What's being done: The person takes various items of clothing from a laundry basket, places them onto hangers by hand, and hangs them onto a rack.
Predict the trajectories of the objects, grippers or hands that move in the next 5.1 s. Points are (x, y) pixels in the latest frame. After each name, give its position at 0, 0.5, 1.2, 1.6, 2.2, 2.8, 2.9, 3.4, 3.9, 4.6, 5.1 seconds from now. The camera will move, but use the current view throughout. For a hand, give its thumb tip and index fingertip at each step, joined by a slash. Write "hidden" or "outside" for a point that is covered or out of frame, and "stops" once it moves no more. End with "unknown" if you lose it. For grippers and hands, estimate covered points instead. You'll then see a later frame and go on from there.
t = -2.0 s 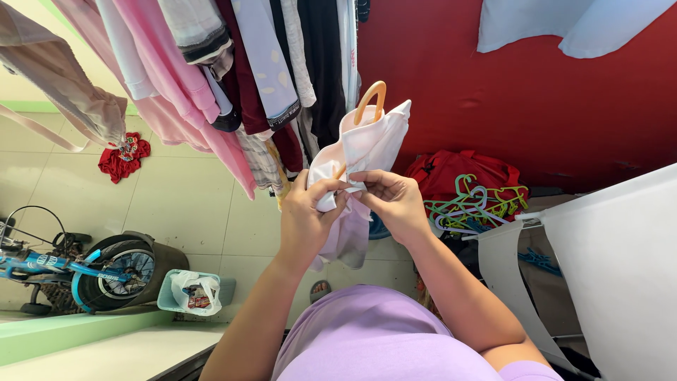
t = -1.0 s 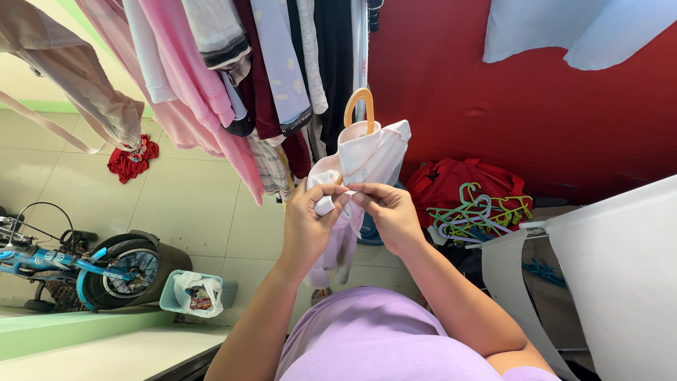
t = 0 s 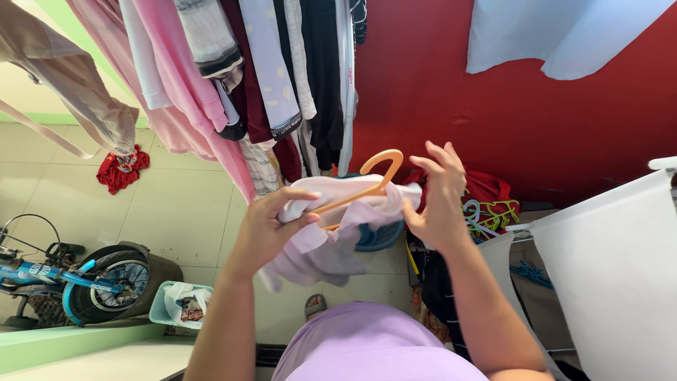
white collared shirt on orange hanger: (333, 222) (337, 225) (323, 218) (272, 200) (244, 25) (270, 14) (274, 19) (301, 8) (301, 161) (191, 271) (150, 325)
bunch of dark clothes on hangers: (330, 79) (330, 79) (330, 79) (330, 79) outside outside outside outside (408, 153) (297, 244) (240, 282)
left hand: (316, 217)/(311, 193) (310, 186)/(311, 173) (325, 194)/(304, 158) (291, 134)/(285, 133) outside outside outside outside (391, 106)/(360, 108) (318, 256)/(312, 256) (217, 274)/(213, 265)
right hand: (404, 203)/(396, 193) (394, 205)/(392, 195) (380, 204)/(369, 192) (363, 108)/(352, 103) outside outside outside outside (384, 151)/(365, 147) (318, 297)/(308, 273) (235, 320)/(231, 296)

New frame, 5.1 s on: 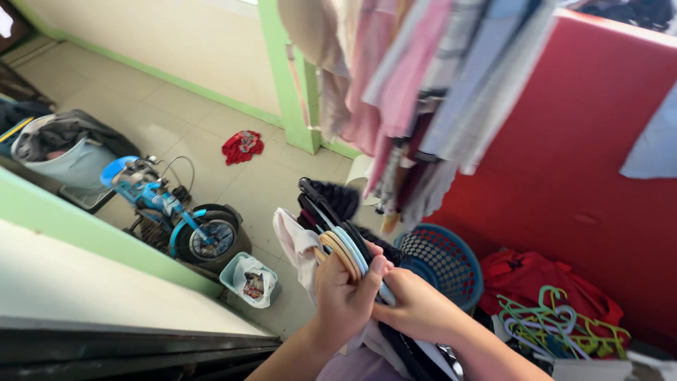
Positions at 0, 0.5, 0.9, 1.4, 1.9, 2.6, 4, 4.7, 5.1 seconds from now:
white collared shirt on orange hanger: (315, 275) (246, 227) (235, 148) (188, 99) (142, 64) (110, 5) outside outside outside
bunch of dark clothes on hangers: (376, 275) (300, 217) (266, 131) (209, 78) (164, 38) outside outside outside outside
left hand: (379, 258)/(374, 250) (315, 190)/(316, 197) (274, 116)/(279, 130) (226, 70)/(235, 85) (178, 26)/(188, 51) outside outside outside outside
right hand: (363, 305)/(358, 284) (314, 255)/(309, 230) (286, 180)/(278, 165) (262, 134)/(256, 120) (236, 102)/(238, 94) (173, 53)/(173, 46) outside outside outside

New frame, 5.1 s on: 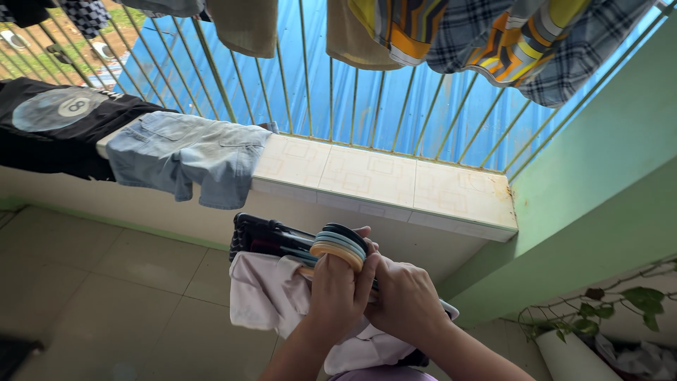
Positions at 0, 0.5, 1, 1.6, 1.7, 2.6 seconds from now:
white collared shirt on orange hanger: (291, 305) (287, 311) (268, 316) (252, 349) (246, 358) outside
bunch of dark clothes on hangers: (317, 254) (311, 263) (287, 268) (268, 286) (258, 291) outside
left hand: (375, 259)/(370, 251) (374, 260)/(356, 263) (349, 265)/(334, 266) (339, 274)/(320, 279) (329, 274)/(311, 280) outside
right hand: (366, 294)/(372, 268) (362, 305)/(374, 277) (347, 313)/(348, 268) (339, 322)/(331, 278) (333, 323)/(323, 274) outside/(319, 363)

